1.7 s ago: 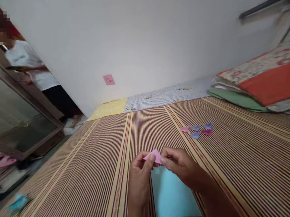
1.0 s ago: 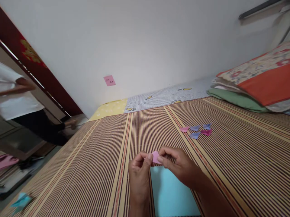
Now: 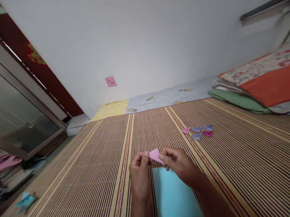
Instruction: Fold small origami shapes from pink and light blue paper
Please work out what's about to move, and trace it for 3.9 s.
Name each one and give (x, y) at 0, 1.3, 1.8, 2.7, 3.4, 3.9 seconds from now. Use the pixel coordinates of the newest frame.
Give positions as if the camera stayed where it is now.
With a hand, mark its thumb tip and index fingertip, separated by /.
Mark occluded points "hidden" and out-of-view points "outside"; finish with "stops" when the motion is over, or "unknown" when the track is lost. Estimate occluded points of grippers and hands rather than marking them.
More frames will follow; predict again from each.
small pink folded origami paper: (155, 156) (164, 154) (162, 152) (161, 154) (163, 155) (158, 156)
left hand: (148, 151)/(149, 160) (162, 156)/(160, 151) (162, 155)/(161, 154) (159, 157)/(157, 149) (158, 154)/(159, 150) (157, 153)/(147, 145)
right hand: (158, 155)/(164, 165) (169, 142)/(162, 149) (161, 159)/(160, 148) (166, 154)/(160, 153) (167, 152)/(164, 154) (162, 155)/(161, 155)

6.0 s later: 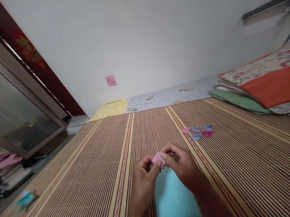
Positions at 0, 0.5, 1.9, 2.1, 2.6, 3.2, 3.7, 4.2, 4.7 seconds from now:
small pink folded origami paper: (159, 160) (162, 158) (161, 156) (166, 155) (162, 154) (163, 160) (157, 155) (158, 159) (158, 160)
left hand: (162, 160)/(163, 167) (166, 158)/(166, 170) (165, 158)/(164, 173) (169, 160)/(173, 169) (163, 158)/(160, 173) (161, 158)/(162, 166) (157, 154)/(156, 167) (158, 154)/(161, 162) (156, 154)/(156, 158)
right hand: (160, 153)/(161, 160) (164, 150)/(166, 159) (162, 151)/(164, 158) (165, 147)/(167, 157) (158, 153)/(163, 161) (162, 151)/(165, 160) (158, 153)/(162, 163) (159, 156)/(163, 167) (159, 157)/(163, 167)

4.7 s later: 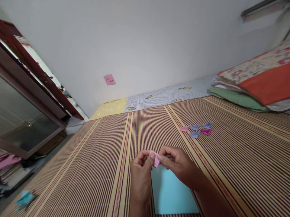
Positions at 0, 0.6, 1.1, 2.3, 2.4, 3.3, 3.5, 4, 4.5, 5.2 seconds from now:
small pink folded origami paper: (156, 159) (157, 152) (156, 154) (152, 149) (152, 150) (153, 152) stops
left hand: (155, 152)/(155, 156) (155, 155)/(155, 152) (153, 156)/(152, 152) (150, 153)/(150, 152) (150, 152)/(150, 152) (152, 152)/(152, 153) stops
right hand: (157, 155)/(161, 165) (160, 149)/(160, 150) (159, 156)/(154, 151) (157, 151)/(155, 154) (157, 151)/(155, 154) (156, 150)/(156, 156) (156, 151)/(156, 155) (156, 151)/(155, 154) (157, 151)/(157, 155) (156, 151)/(158, 155)

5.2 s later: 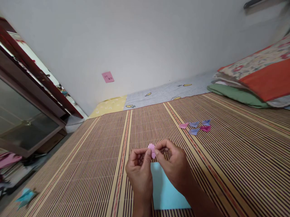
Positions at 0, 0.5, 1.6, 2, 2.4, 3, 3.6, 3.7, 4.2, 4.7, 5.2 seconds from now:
small pink folded origami paper: (152, 150) (152, 152) (153, 154) (152, 155) (155, 157) (158, 164) (161, 167) (161, 167) (153, 158) (154, 157) (155, 155)
left hand: (151, 149)/(149, 152) (154, 151)/(154, 155) (154, 151)/(153, 154) (152, 151)/(152, 156) (155, 153)/(155, 156) (161, 161)/(160, 165) (164, 163)/(161, 168) (165, 163)/(162, 167) (154, 153)/(153, 160) (154, 152)/(155, 159) (155, 150)/(156, 158)
right hand: (154, 148)/(156, 152) (154, 149)/(155, 150) (154, 150)/(154, 152) (152, 153)/(153, 154) (157, 150)/(156, 153) (158, 160)/(162, 163) (157, 160)/(162, 161) (157, 159)/(162, 160) (153, 157)/(158, 164) (153, 155)/(157, 163) (154, 153)/(158, 160)

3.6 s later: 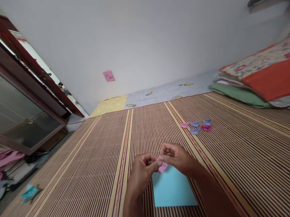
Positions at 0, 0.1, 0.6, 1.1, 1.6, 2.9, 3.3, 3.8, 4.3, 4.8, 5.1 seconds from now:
small pink folded origami paper: (162, 165) (162, 165) (155, 156) (155, 155) (156, 153) (157, 153) (160, 153) (153, 151) (151, 149) (151, 151) (151, 153)
left hand: (165, 161)/(162, 166) (166, 161)/(163, 165) (156, 151)/(155, 158) (156, 150)/(156, 158) (156, 149)/(157, 156) (157, 152)/(160, 158) (151, 144)/(160, 150) (152, 147)/(156, 151) (149, 146)/(152, 150) (150, 147)/(152, 149) (149, 147)/(153, 153)
right hand: (159, 158)/(164, 159) (158, 157)/(163, 159) (155, 155)/(159, 162) (154, 153)/(158, 161) (155, 151)/(160, 159) (160, 150)/(157, 152) (163, 148)/(163, 152) (160, 148)/(155, 145) (155, 150)/(151, 153) (157, 148)/(151, 149) (157, 150)/(150, 151)

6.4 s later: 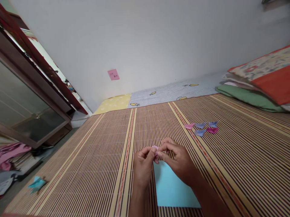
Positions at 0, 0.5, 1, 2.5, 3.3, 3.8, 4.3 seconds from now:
left hand: (156, 147)/(160, 156) (155, 148)/(161, 159) (160, 152)/(163, 157) (157, 149)/(159, 154) stops
right hand: (158, 151)/(159, 156) (160, 152)/(163, 158) (161, 152)/(162, 156) (161, 148)/(164, 156) (161, 149)/(161, 153) (161, 148)/(164, 149) (161, 148)/(164, 154)

